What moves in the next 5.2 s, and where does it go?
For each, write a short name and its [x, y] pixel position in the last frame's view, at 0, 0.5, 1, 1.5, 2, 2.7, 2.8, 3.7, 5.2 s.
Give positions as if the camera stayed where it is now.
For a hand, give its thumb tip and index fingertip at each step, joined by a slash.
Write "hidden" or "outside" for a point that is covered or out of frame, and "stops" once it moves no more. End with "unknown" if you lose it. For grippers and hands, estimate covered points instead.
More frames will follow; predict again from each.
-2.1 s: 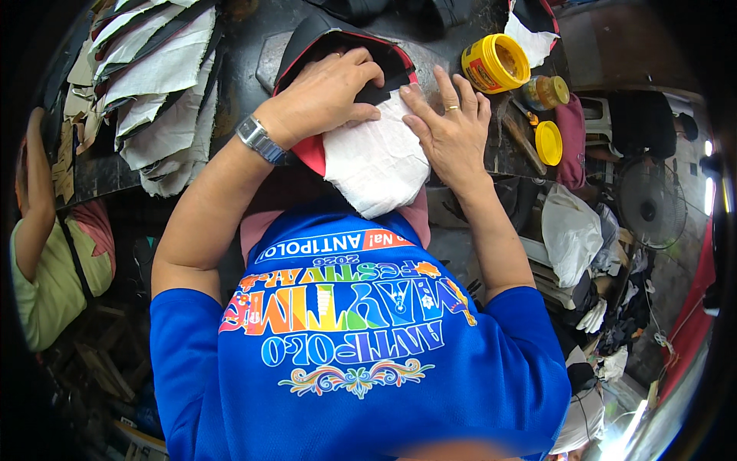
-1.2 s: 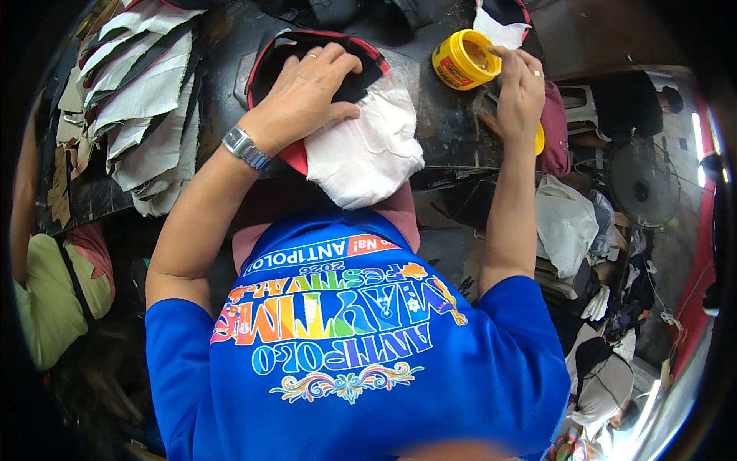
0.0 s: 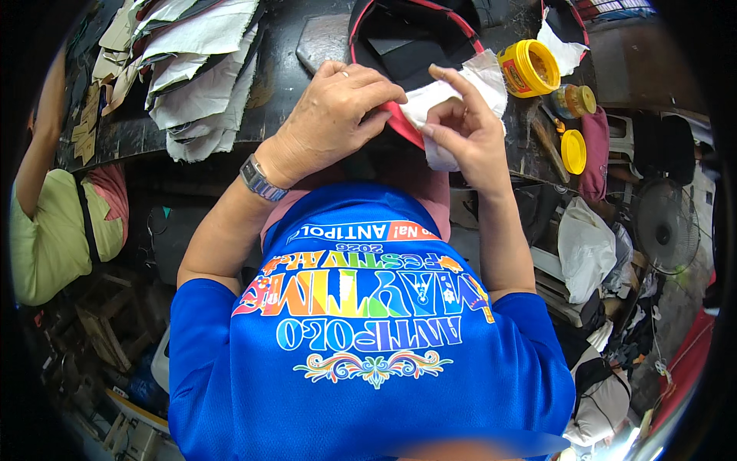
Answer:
black and red shoe upper with white lining: [428, 83] [430, 80] [417, 90] [417, 91] [416, 91] [417, 88] [416, 87] [625, 76] [597, 71]
left hand: [386, 116]/[399, 96] [421, 116]/[423, 91] [363, 135]/[370, 129] [357, 138]/[373, 134] [340, 97]/[314, 63] [338, 94]/[319, 61] [339, 94]/[318, 61] [350, 104]/[354, 93] [360, 91]/[332, 42]
right hand: [426, 132]/[433, 72] [460, 92]/[479, 53] [424, 128]/[421, 89] [391, 145]/[387, 111] [380, 156]/[365, 128] [378, 160]/[377, 116] [373, 167]/[363, 131] [624, 97]/[657, 103] outside

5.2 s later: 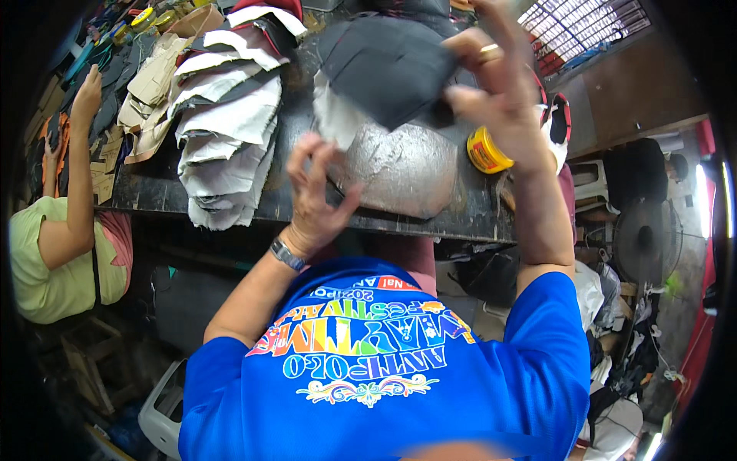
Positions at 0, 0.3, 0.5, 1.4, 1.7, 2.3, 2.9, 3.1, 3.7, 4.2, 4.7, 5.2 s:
black and red shoe upper with white lining: [382, 71] [420, 131] [382, 144] [405, 128] [410, 154] [396, 176] [390, 206] [389, 206] [391, 204] [386, 206] [388, 205] [396, 203]
left hand: [359, 181]/[341, 142] [379, 157]/[381, 103] [364, 159]/[354, 117] [373, 109]/[362, 91] [392, 185]/[405, 176] [401, 243]/[398, 237] [398, 182]/[423, 149] [399, 183]/[423, 150] [410, 181]/[403, 166] [403, 186]/[414, 168] [402, 184]/[417, 164] [404, 179]/[435, 137]
right hand: [447, 87]/[436, 18] [494, 69]/[480, 23] [419, 116]/[453, 81] [445, 175]/[491, 136] [447, 181]/[487, 150] [430, 189]/[462, 146] [448, 182]/[469, 145] [423, 186]/[440, 142] [430, 177]/[449, 135] [458, 155]/[470, 125] [514, 117]/[516, 135] [445, 185]/[445, 168]

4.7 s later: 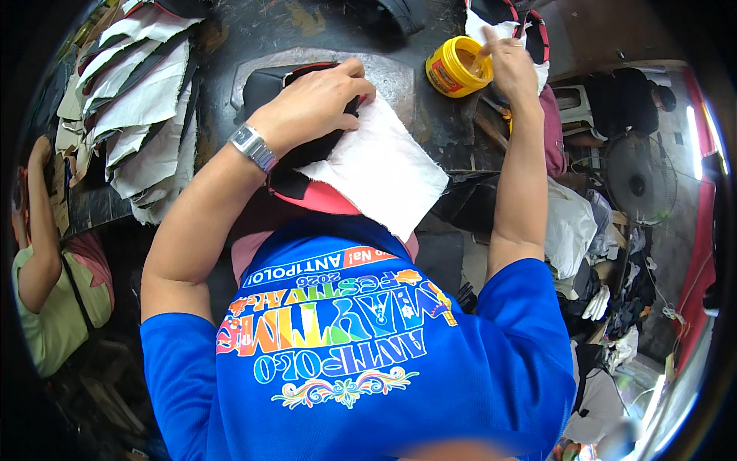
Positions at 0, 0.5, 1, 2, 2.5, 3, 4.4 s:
black and red shoe upper with white lining: [340, 148] [347, 144] [341, 147] [339, 120] [356, 72] [376, 79] [383, 76]
left hand: [351, 121]/[366, 96] [354, 115]/[383, 62] [356, 116]/[358, 87] [338, 65]/[343, 63] [337, 114]/[336, 94] [326, 111]/[335, 107] [365, 116]/[363, 113]
right hand: [480, 32]/[485, 53] [401, 114]/[399, 95] [366, 138]/[376, 96] [476, 67]/[470, 56] [471, 35]/[480, 52] [391, 114]/[387, 65] [403, 74]/[388, 46]

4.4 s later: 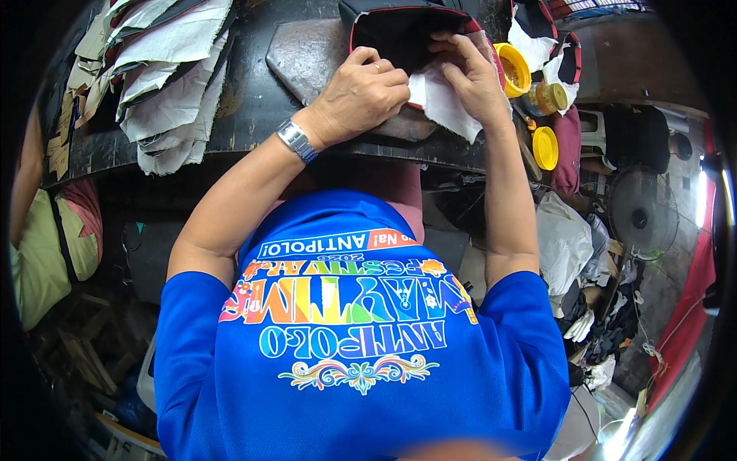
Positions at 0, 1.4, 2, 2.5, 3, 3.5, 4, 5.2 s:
black and red shoe upper with white lining: [424, 63] [406, 68] [407, 68] [405, 72] [418, 80] [566, 34] [563, 16] [576, 13]
left hand: [400, 99]/[398, 96] [362, 95]/[386, 74] [363, 93]/[399, 55] [359, 91]/[394, 53] [352, 103]/[388, 81] [308, 95]/[315, 68] [316, 96]/[325, 81] [330, 84]/[342, 49]
right hand: [443, 66]/[433, 36] [395, 148]/[391, 125] [402, 113]/[415, 82] [380, 138]/[383, 109] [490, 111]/[501, 68] [587, 77]/[621, 67] [582, 41]/[601, 39] outside

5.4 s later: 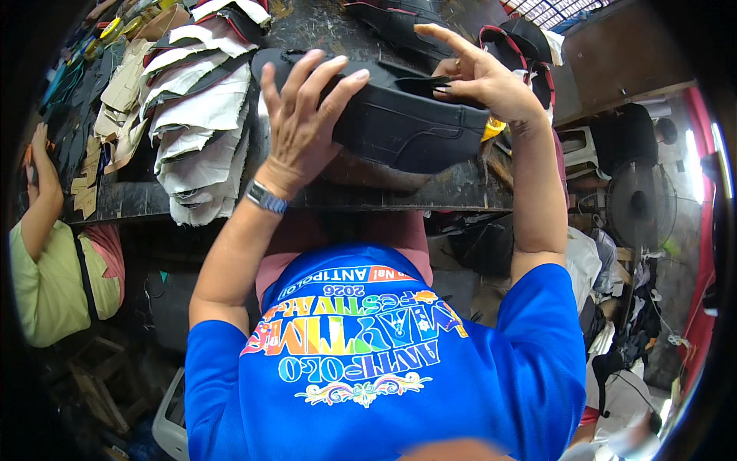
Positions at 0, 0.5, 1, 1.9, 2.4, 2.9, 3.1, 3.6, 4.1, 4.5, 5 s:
black and red shoe upper with white lining: [380, 113] [367, 125] [357, 142] [359, 158] [365, 161] [347, 164] stops
yellow jar lid: [531, 175] [531, 175] [531, 175] [531, 175] [532, 171] [545, 184] [553, 194] stops
left hand: [342, 120]/[363, 78] [347, 131]/[325, 93] [351, 127]/[362, 96] [358, 116]/[357, 104] [376, 126]/[373, 117] [354, 138]/[339, 122] [356, 143]/[347, 115] [379, 148]/[368, 134] [385, 155]/[379, 139] [376, 161]/[368, 141] [368, 155]/[362, 132]
right hand: [440, 86]/[424, 26] [415, 126]/[460, 84] [363, 180]/[385, 115] [501, 169]/[529, 144] [519, 183]/[541, 164] [531, 179]/[547, 159] [522, 174]/[532, 150] [520, 167]/[527, 144] [525, 171]/[531, 153] [523, 168]/[524, 149] [525, 162]/[528, 142]

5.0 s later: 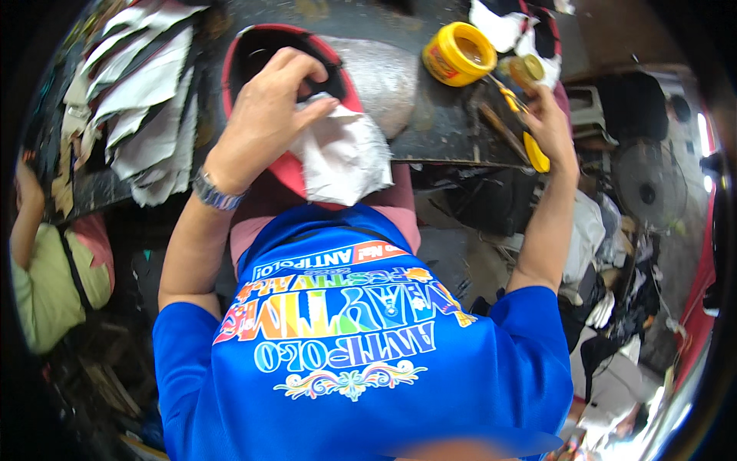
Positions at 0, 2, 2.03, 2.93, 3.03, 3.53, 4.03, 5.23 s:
black and red shoe upper with white lining: [309, 113] [304, 116] [304, 116] [327, 111] [326, 111] [334, 106] [334, 109] [335, 114]
yellow-handled scissors: [511, 98] [541, 143] [537, 145] [518, 127] stops
left hand: [327, 105]/[318, 80] [147, 175]/[131, 150] [162, 167]/[161, 143] [330, 95]/[369, 48] [330, 93]/[364, 51] [332, 86]/[362, 49] [343, 96]/[357, 69] [341, 97]/[363, 66]
right hand: [525, 114]/[529, 91] [531, 147]/[554, 144] [529, 146]/[552, 144] [513, 58]/[506, 49] [490, 48]/[489, 43] [483, 34]/[489, 35] [367, 104]/[387, 45] [371, 111]/[376, 85]

